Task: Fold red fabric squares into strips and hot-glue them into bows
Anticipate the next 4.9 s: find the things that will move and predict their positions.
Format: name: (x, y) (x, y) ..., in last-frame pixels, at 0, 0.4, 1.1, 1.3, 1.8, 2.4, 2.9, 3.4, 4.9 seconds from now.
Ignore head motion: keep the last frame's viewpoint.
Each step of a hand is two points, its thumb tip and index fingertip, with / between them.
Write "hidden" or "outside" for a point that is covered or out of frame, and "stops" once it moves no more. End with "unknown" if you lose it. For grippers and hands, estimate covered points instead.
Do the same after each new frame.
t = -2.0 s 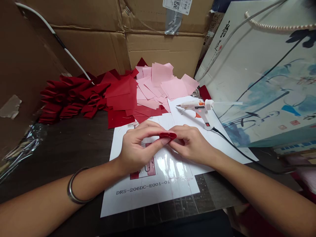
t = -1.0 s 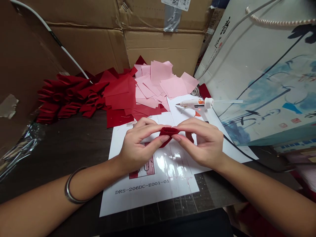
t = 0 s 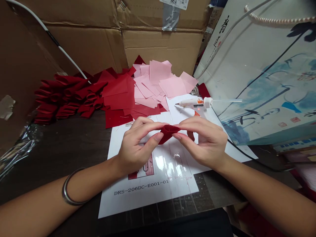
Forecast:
folded red fabric strip: (168, 132) (166, 140) (165, 137) (167, 130) (171, 124) (168, 125) (155, 127) (153, 132) (153, 134)
white hot glue gun: (197, 106) (197, 106) (197, 106) (197, 106) (197, 106) (197, 106) (197, 106) (200, 106) (188, 126)
left hand: (161, 135)/(170, 126) (163, 137)/(168, 131) (166, 139)/(168, 131) (171, 143)/(168, 125) (170, 139)/(168, 140) (166, 135)/(161, 117) (150, 131)/(157, 122) (158, 140)/(160, 125) (156, 134)/(154, 133)
right hand: (175, 135)/(173, 130) (173, 138)/(172, 134) (170, 140)/(168, 134) (176, 128)/(176, 128) (176, 126)/(174, 123) (171, 126)/(170, 126) (196, 138)/(210, 143) (195, 121)/(202, 112) (183, 134)/(188, 140)

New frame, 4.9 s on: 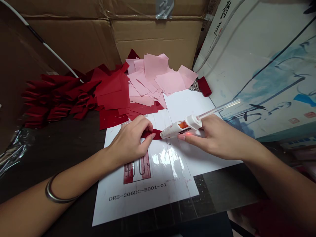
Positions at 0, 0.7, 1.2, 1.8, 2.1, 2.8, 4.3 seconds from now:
folded red fabric strip: (149, 134) (150, 134) (150, 134) (150, 132) (150, 132) (157, 135) (166, 145)
white hot glue gun: (185, 127) (184, 125) (182, 126) (202, 101) (200, 98) stops
left hand: (153, 134)/(151, 133) (152, 134)/(152, 136) (153, 134)/(151, 136) (153, 132)/(151, 134) (150, 138)/(157, 125) (152, 139)/(167, 126) (160, 149)/(170, 152)
right hand: (181, 135)/(186, 140) (179, 132)/(186, 137) (179, 132)/(188, 140) (194, 110)/(193, 115) (193, 103)/(189, 101) (181, 142)/(181, 129) (179, 151)/(173, 155)

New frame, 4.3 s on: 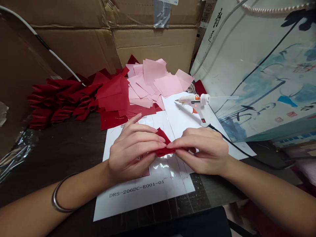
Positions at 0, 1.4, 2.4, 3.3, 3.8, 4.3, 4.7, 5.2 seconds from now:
folded red fabric strip: (162, 142) (163, 142) (164, 133) (163, 136) (162, 138) (163, 138) (165, 143) (161, 154)
left hand: (157, 147)/(166, 149) (158, 149)/(167, 148) (159, 153)/(168, 152) (159, 154)/(166, 156) (160, 154)/(167, 156) (160, 153)/(168, 151) (161, 146)/(165, 142) (164, 147)/(170, 149)
right hand: (174, 148)/(168, 151) (172, 152)/(169, 152) (177, 152)/(172, 152) (176, 152)/(172, 159) (174, 152)/(170, 158) (174, 147)/(171, 151) (170, 145)/(168, 140) (171, 141)/(167, 137)

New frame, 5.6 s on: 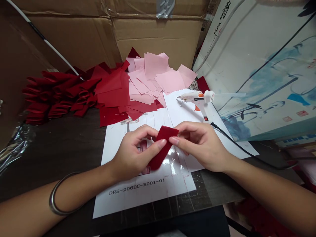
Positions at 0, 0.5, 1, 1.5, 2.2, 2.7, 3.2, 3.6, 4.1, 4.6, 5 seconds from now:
folded red fabric strip: (162, 147) (165, 158) (166, 159) (169, 162) (166, 157) (167, 151) stops
left hand: (164, 141)/(163, 141) (161, 143)/(163, 145) (161, 144)/(164, 149) (164, 143)/(168, 150) (162, 142)/(163, 142) (165, 150)/(169, 147) (166, 150)/(173, 151) (165, 147)/(171, 150) (166, 151)/(170, 154) stops
right hand: (169, 144)/(169, 140) (169, 144)/(170, 148) (170, 144)/(171, 148) (171, 145)/(174, 148) (168, 144)/(170, 144) (173, 149)/(171, 147) (176, 152)/(172, 153) (204, 131)/(209, 137) (186, 125)/(186, 139) (171, 134)/(172, 134) (176, 123)/(176, 133)

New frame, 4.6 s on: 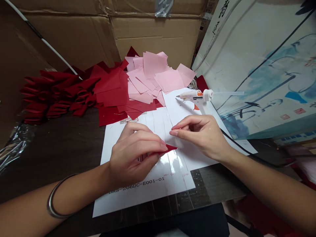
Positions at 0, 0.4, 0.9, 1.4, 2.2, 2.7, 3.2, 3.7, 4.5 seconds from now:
folded red fabric strip: (166, 149) (165, 148) (159, 144) (164, 143) (164, 144) (164, 145) (165, 141) (163, 144) (163, 148)
left hand: (166, 149)/(168, 151) (165, 148)/(170, 152) (158, 141)/(161, 140) (165, 143)/(167, 145) (160, 141)/(163, 141) (158, 140)/(163, 139) (163, 145)/(165, 143) (160, 141)/(166, 140) (160, 141)/(167, 143)
right hand: (170, 132)/(171, 133) (175, 121)/(175, 132) (169, 146)/(166, 129) (169, 145)/(167, 146) (173, 142)/(171, 144) (171, 141)/(170, 141) (172, 142)/(169, 142) (171, 142)/(169, 142) (169, 145)/(169, 145)

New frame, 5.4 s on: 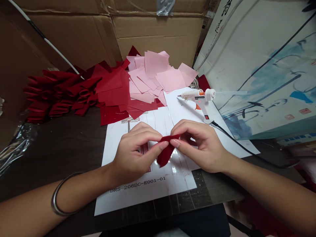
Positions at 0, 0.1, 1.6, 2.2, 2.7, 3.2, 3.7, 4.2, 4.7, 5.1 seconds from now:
folded red fabric strip: (166, 149) (166, 149) (173, 149) (173, 145) (166, 128) (163, 122) (34, 6) hidden hidden hidden
left hand: (167, 144)/(168, 146) (167, 143)/(166, 147) (175, 153)/(169, 166) (172, 149)/(173, 156) (163, 134)/(156, 147) (165, 136)/(166, 131) (40, 38)/(24, 33) (67, 54)/(65, 52) (114, 97)/(116, 85) (108, 88)/(110, 85)
right hand: (172, 143)/(173, 145) (171, 142)/(173, 144) (171, 135)/(161, 145) (174, 123)/(161, 144) (174, 122)/(180, 142) (168, 130)/(169, 134) (166, 126)/(164, 127) (166, 126)/(165, 128) (166, 127)/(166, 131) (166, 126)/(166, 131)

